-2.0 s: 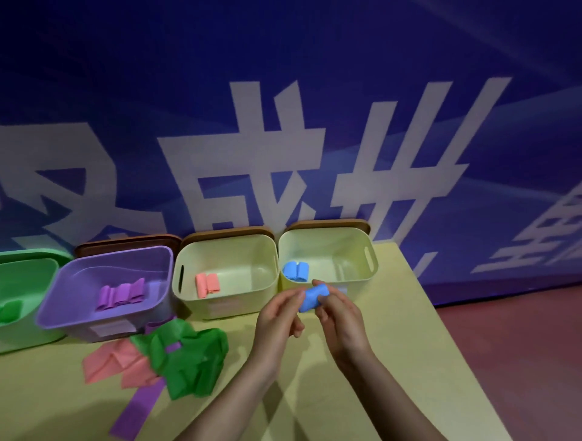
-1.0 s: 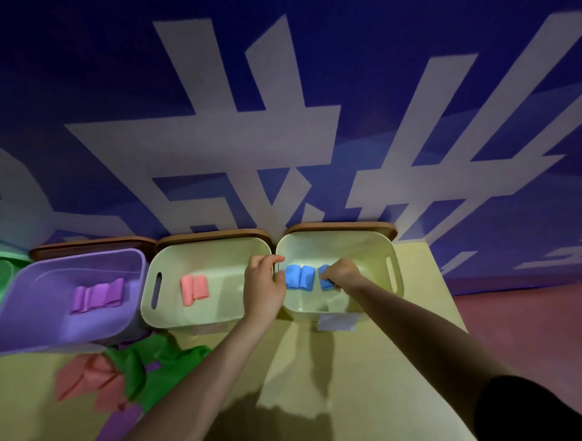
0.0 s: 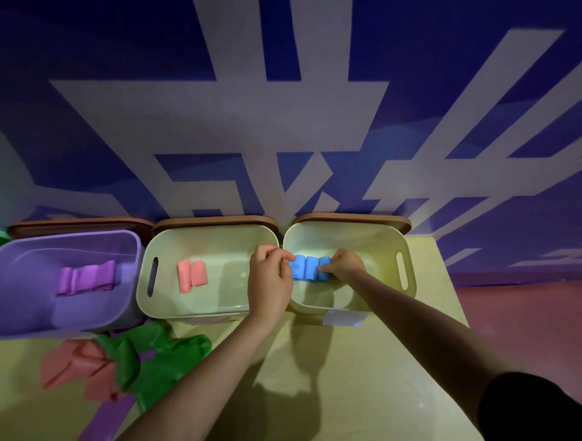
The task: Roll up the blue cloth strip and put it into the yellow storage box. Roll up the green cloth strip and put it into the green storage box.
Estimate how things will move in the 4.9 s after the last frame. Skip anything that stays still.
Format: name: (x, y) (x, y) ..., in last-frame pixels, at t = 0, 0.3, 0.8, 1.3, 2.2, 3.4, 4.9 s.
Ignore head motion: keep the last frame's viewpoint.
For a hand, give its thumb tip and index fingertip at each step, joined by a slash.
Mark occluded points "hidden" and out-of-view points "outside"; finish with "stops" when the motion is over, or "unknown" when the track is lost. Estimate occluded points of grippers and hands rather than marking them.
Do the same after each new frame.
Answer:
green cloth strip: (168, 366) (168, 366) (168, 366) (168, 366) (168, 366) (168, 366) (5, 415)
purple cloth strip: (111, 415) (111, 415) (111, 415) (111, 415) (111, 415) (113, 414) outside
left hand: (281, 262)/(292, 260) (281, 263)/(291, 262) (281, 262)/(292, 261) (281, 262)/(292, 260) (281, 263)/(292, 262) (119, 426)/(113, 422) outside
right hand: (318, 267)/(330, 268) (318, 268)/(329, 271) (314, 265)/(327, 270) (320, 266)/(333, 271) (323, 257)/(337, 268) (184, 410)/(182, 415) outside

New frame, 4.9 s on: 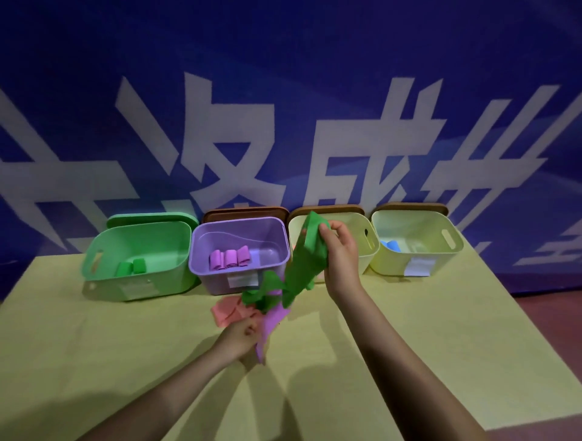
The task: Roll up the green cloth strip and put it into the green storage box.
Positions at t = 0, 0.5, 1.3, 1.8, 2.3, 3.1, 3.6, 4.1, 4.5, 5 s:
green cloth strip: (306, 257) (256, 286) (189, 304) (181, 302) (243, 352) (230, 350) (196, 329) (184, 326) (161, 311) (160, 305)
purple cloth strip: (271, 323) (222, 377) stops
left hand: (256, 336)/(257, 338) (210, 267)/(226, 271) (150, 247)/(156, 246) (129, 280)/(130, 272) (186, 301)/(196, 299) (186, 296)/(195, 299) (175, 297)/(206, 278) (115, 266)/(154, 257) (48, 248)/(58, 237) (43, 258)/(39, 252)
right hand: (318, 225)/(320, 231) (253, 226)/(258, 217) (188, 323)/(196, 332) (209, 319)/(202, 310) (202, 301)/(194, 306) (213, 310)/(209, 313) (187, 318)/(176, 313) (189, 341)/(193, 342) (202, 342)/(213, 351) (225, 331)/(229, 337)

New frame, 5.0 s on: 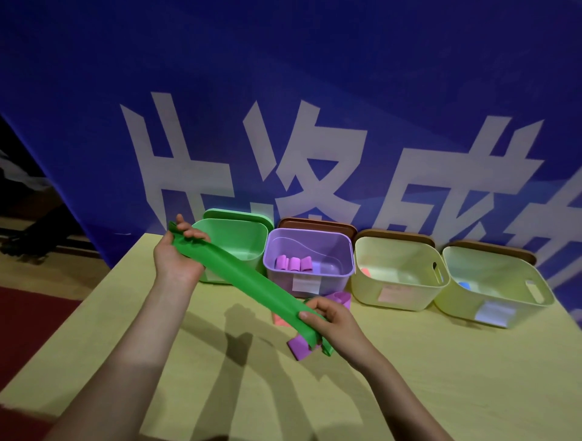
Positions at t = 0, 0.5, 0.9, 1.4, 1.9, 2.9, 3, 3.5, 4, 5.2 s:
green cloth strip: (247, 280) (265, 286) (273, 299) (298, 327) (314, 295) (307, 319) (301, 327) (296, 325) (311, 326) (309, 317)
left hand: (178, 224)/(181, 217) (197, 233)/(194, 235) (263, 234)/(277, 243) (302, 261)/(319, 252) (313, 277)/(325, 274) (315, 284)/(321, 290) (308, 289)/(314, 297) (290, 296)/(302, 298) (308, 290)/(322, 291) (305, 284)/(320, 286)
right hand: (299, 313)/(302, 319) (321, 315)/(318, 318) (327, 318)/(322, 320) (305, 280)/(305, 281) (329, 269)/(326, 264) (323, 289)/(321, 287) (317, 293)/(317, 295) (307, 296)/(300, 284) (324, 286)/(315, 277) (321, 284)/(317, 281)

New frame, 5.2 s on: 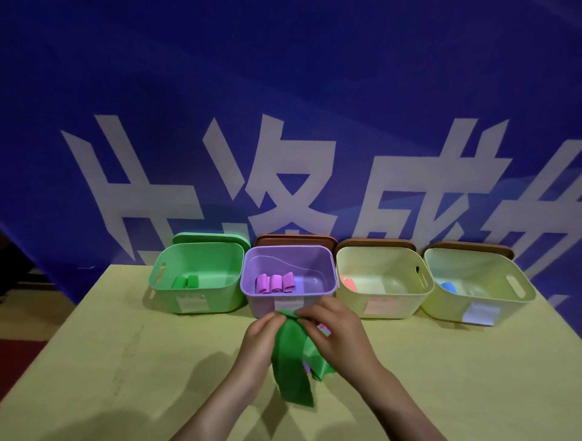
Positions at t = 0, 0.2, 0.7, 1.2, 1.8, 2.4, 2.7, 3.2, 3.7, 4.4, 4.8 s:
green cloth strip: (290, 355) (295, 351) (307, 330) (312, 347) (276, 366) (258, 377) (257, 389) (280, 396) (264, 374) (263, 384) (270, 380)
left hand: (283, 316)/(299, 317) (288, 309)/(305, 312) (305, 307)/(309, 313) (316, 305)/(314, 318) (275, 321)/(288, 326) (251, 328)/(270, 339) (245, 340)/(259, 348) (267, 355)/(279, 368) (259, 344)/(256, 366) (260, 335)/(278, 341) (266, 336)/(284, 340)
right hand: (300, 317)/(295, 313) (308, 313)/(304, 308) (313, 310)/(313, 308) (319, 315)/(323, 317) (282, 323)/(282, 323) (263, 345)/(255, 336) (261, 353)/(250, 338) (282, 359)/(284, 367) (268, 350)/(269, 357) (270, 344)/(265, 332) (280, 350)/(269, 338)

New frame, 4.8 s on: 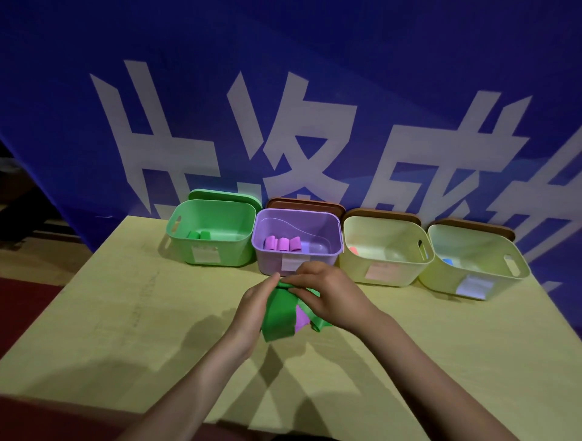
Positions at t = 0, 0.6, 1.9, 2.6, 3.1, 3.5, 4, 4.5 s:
green cloth strip: (280, 311) (274, 269) (261, 288) (258, 293) (263, 303) (272, 303) (254, 296) (263, 280)
left hand: (278, 275)/(295, 280) (275, 241)/(280, 252) (259, 261)/(271, 255) (256, 268)/(259, 282) (270, 272)/(280, 275) (276, 260)/(289, 263) (255, 263)/(263, 265) (265, 265)/(269, 270)
right hand: (290, 287)/(281, 277) (281, 251)/(281, 251) (269, 263)/(262, 252) (266, 276)/(263, 272) (284, 275)/(278, 270) (290, 273)/(280, 262) (260, 271)/(257, 263) (267, 279)/(270, 274)

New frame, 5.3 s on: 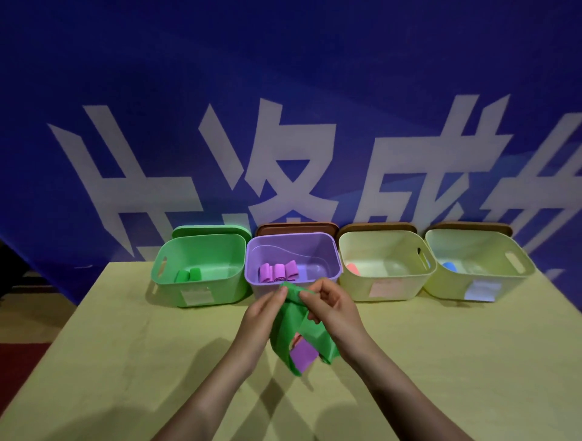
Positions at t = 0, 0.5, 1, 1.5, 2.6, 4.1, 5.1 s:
green cloth strip: (287, 318) (296, 329) (259, 355) (244, 364) (309, 292) (290, 303) (256, 337)
left hand: (289, 290)/(302, 296) (294, 294)/(308, 296) (252, 327)/(271, 330) (235, 343)/(247, 352) (310, 272)/(314, 285) (285, 288)/(299, 298) (247, 334)/(259, 337)
right hand: (299, 294)/(308, 301) (306, 307)/(307, 303) (275, 330)/(264, 334) (251, 346)/(244, 344) (312, 284)/(309, 280) (302, 298)/(292, 286) (259, 333)/(252, 326)

